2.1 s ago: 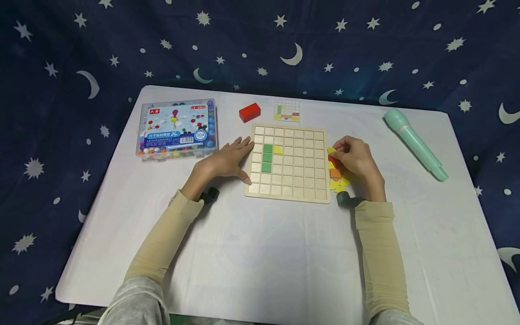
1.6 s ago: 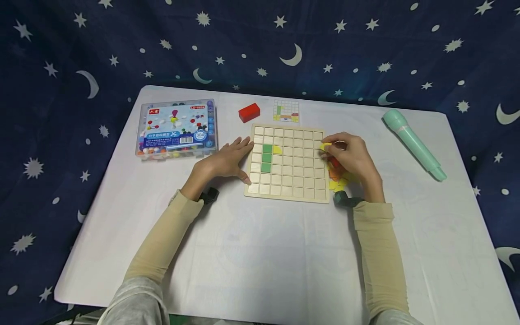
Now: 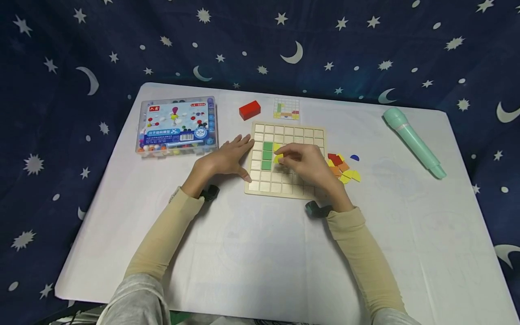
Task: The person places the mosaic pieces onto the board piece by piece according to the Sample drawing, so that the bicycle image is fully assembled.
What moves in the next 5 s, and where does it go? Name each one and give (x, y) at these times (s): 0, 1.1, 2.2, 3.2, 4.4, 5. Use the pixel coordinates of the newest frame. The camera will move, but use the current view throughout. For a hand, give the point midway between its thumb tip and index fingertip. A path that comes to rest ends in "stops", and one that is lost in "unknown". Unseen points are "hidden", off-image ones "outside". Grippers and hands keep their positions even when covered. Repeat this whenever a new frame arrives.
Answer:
yellow quarter-circle mosaic piece: (279, 160) (255, 173) stops
right hand: (280, 159) (257, 170) (257, 171) (307, 167) (343, 156) (347, 161)

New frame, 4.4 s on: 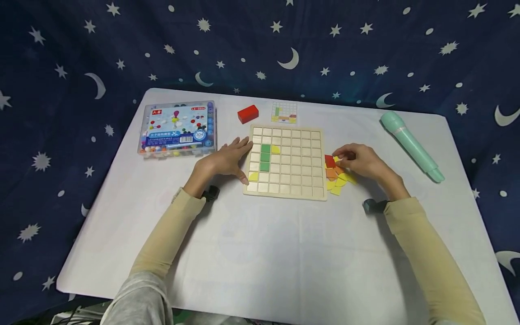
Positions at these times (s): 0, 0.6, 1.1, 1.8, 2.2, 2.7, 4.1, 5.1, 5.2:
yellow quarter-circle mosaic piece: (337, 160) (340, 162) (341, 162) (319, 161) (300, 167) (284, 170) (262, 177) stops
right hand: (339, 159) (342, 164) (342, 162) (322, 164) (304, 168) (285, 168) (263, 175) (269, 174) (272, 174)

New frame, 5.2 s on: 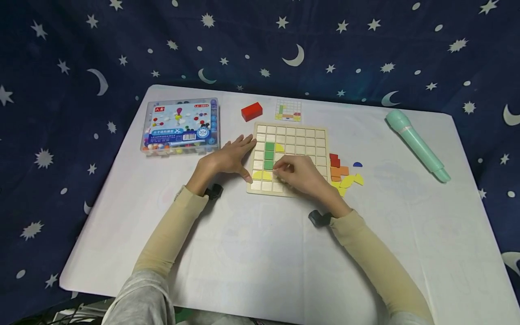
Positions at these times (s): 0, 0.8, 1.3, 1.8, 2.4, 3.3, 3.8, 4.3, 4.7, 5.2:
yellow quarter-circle mosaic piece: (341, 191) (341, 191) (341, 191) (336, 185) (339, 184) (318, 182) (294, 181) (271, 181) (259, 182) (255, 184)
right hand: (276, 172) (315, 177) (339, 183) (338, 187) (337, 187) (319, 182) (295, 180) (272, 179) (260, 180) (258, 184)

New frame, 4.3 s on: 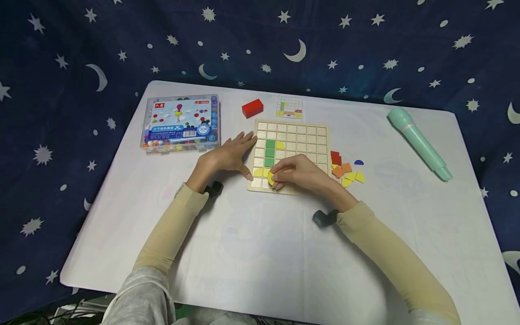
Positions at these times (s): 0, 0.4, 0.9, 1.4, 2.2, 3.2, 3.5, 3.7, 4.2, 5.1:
yellow quarter-circle mosaic piece: (271, 179) (260, 179) stops
right hand: (273, 176) (261, 177) (259, 181) (256, 182) (259, 180) (286, 186) (304, 187) (317, 187) (348, 190) (346, 194)

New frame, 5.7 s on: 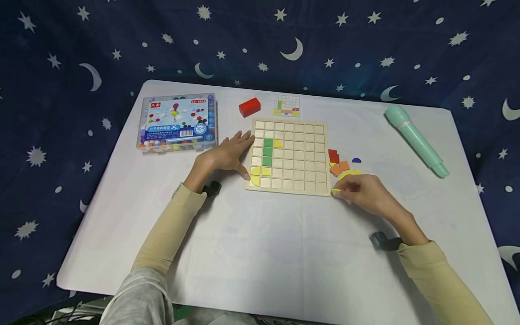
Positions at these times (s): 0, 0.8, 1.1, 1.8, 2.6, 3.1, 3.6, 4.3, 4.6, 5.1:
yellow quarter-circle mosaic piece: (336, 192) (307, 178) (295, 178) (271, 180) (264, 182) stops
right hand: (338, 195) (308, 179) (296, 179) (273, 180) (267, 179) (268, 175) (295, 165) (337, 160) (342, 168) (341, 171)

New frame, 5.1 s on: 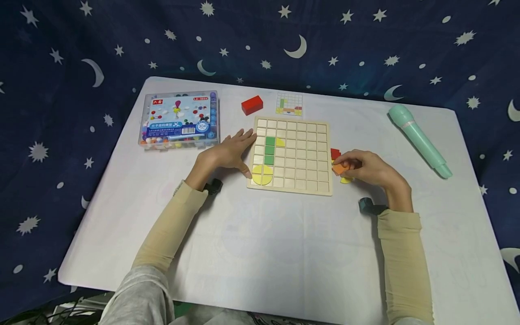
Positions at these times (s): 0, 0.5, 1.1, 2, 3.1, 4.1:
orange square mosaic piece: (339, 169) (339, 168) (332, 162) (303, 168) (279, 171) (279, 171)
right hand: (343, 170) (342, 170) (336, 165) (306, 170) (280, 173) (292, 173)

